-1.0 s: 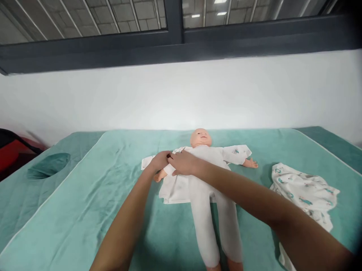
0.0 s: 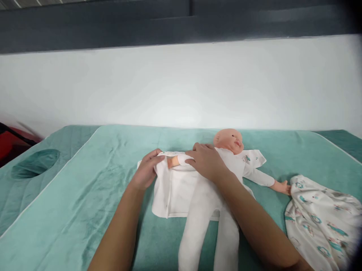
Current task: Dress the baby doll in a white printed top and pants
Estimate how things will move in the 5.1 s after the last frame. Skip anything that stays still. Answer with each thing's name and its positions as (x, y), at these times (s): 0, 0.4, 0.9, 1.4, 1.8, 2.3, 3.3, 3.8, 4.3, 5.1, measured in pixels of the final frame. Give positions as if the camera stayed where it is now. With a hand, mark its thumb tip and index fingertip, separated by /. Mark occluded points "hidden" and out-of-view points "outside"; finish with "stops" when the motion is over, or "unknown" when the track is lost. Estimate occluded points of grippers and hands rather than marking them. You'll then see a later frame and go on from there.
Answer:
baby doll: (215, 188) (212, 182) (209, 181) (193, 186) (193, 188) (191, 186) (193, 185) (190, 185) (184, 186) (183, 185)
white printed baby top: (187, 184) (204, 183) (208, 182) (214, 188) (221, 196) (210, 189) (214, 189) (210, 182) (208, 183) (243, 195)
left hand: (166, 157)/(160, 162) (179, 157)/(177, 164) (168, 157)/(174, 158) unknown
right hand: (188, 159)/(188, 159) (230, 148)/(235, 160) (229, 150)/(224, 156) (210, 162)/(205, 155) (213, 169)/(210, 154) (213, 169)/(211, 156) (226, 168)/(225, 158) (249, 148)/(243, 152) (229, 160)/(229, 160) (262, 140)/(259, 148)

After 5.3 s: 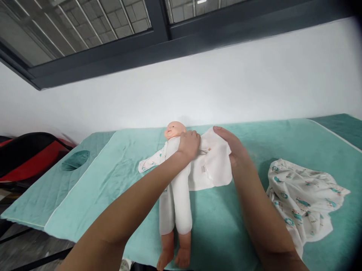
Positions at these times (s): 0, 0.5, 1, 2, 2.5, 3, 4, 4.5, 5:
baby doll: (176, 170) (184, 174) stops
white printed baby top: (195, 163) (184, 168) (180, 166) (185, 164) stops
white printed baby pants: (304, 197) (304, 197) (304, 197) (292, 219) outside hidden outside outside outside
left hand: (196, 146)/(198, 140) (176, 140)/(182, 141) (166, 173)/(164, 178) (167, 206)/(161, 210) outside/(151, 244) unknown
right hand: (213, 129)/(214, 133) (179, 158)/(177, 146) (172, 193)/(182, 190) (268, 183)/(274, 180) unknown

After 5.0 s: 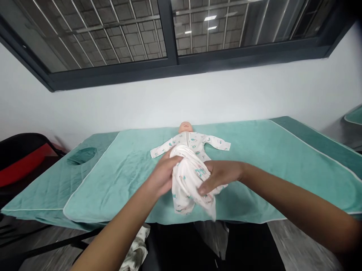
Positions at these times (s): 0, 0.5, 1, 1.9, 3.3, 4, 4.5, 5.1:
white printed baby pants: (191, 181) (196, 211) (198, 202) (201, 191) (194, 176) (190, 166) (187, 162) (189, 161)
left hand: (186, 155)/(187, 145) (197, 196)/(201, 188) (201, 190)/(201, 186) (204, 185)/(206, 175) (191, 153)/(191, 150) (187, 139)/(189, 142) (189, 148)/(191, 148) (186, 149)/(188, 154)
right hand: (204, 191)/(198, 190) (206, 193)/(200, 193) (208, 191)/(203, 189) (208, 165)/(204, 166) (208, 155)/(206, 152) (205, 154)/(199, 153) (192, 135)/(187, 143) (191, 144)/(189, 145)

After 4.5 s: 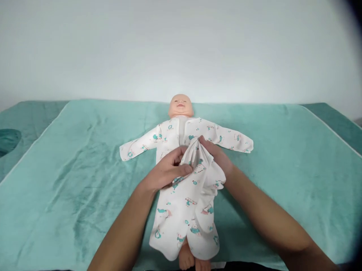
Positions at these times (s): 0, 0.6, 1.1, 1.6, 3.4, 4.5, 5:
white printed baby top: (182, 135) (182, 135) (182, 135) (182, 135) (182, 135) (179, 144) (190, 147)
white printed baby pants: (188, 199) (193, 198) (192, 204) (198, 206) (187, 246) (182, 236) (182, 236)
left hand: (193, 166)/(194, 158) (187, 173)/(189, 172) (171, 153)/(177, 157) (196, 205)/(189, 185) (165, 267)/(164, 237) (167, 173)/(163, 175) (147, 188)/(144, 184)
right hand: (201, 137)/(189, 150) (198, 159)/(193, 155) (201, 201)/(189, 185) (203, 179)/(189, 181) (188, 260)/(184, 228) (194, 161)/(186, 148) (244, 144)/(239, 144)

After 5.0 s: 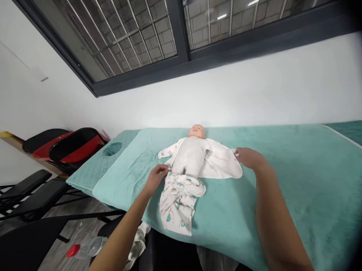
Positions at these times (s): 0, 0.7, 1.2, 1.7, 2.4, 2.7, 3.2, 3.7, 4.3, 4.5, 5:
white printed baby pants: (180, 199) (178, 196) (187, 190) (184, 190) (184, 187) (183, 188) (183, 185) (182, 182) (183, 190) (184, 190) (186, 188)
left hand: (167, 170)/(166, 169) (175, 158)/(172, 159) (174, 161)/(173, 163) (174, 158)/(173, 160) (176, 154)/(179, 153) (176, 152)/(179, 154) (181, 144)/(179, 146) (177, 144)/(176, 146) (178, 153)/(176, 157) (173, 162)/(176, 160) (175, 159)/(173, 157)
right hand: (234, 154)/(232, 154) (187, 176)/(191, 178) (202, 156)/(207, 157) (192, 157)/(194, 159) (190, 148)/(191, 151) (186, 155)/(187, 153) (189, 147)/(191, 149) (195, 159)/(201, 160) (201, 165)/(205, 166) (202, 168)/(203, 167) (202, 162)/(207, 160)

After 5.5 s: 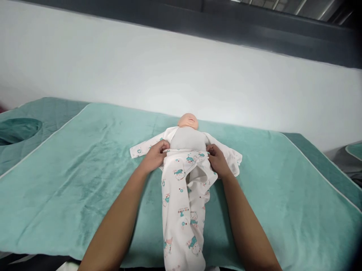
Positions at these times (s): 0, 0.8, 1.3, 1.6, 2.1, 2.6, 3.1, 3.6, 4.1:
white printed baby pants: (186, 202) (184, 197) (184, 191) (183, 190) (182, 190) (183, 192) (186, 190) (180, 186) (179, 184)
left hand: (168, 154)/(167, 151) (172, 142)/(168, 145) (169, 141)/(170, 142) (171, 138)/(171, 140) (164, 146)/(167, 146) (168, 155)/(170, 155) (169, 156)/(174, 150) (172, 148)/(170, 147) (170, 145)/(166, 145)
right hand: (206, 156)/(208, 152) (202, 144)/(204, 147) (199, 140)/(199, 140) (196, 137)/(198, 138) (202, 139)/(202, 139) (203, 158)/(197, 152) (204, 156)/(198, 149) (201, 156)/(195, 148) (199, 152)/(194, 146)

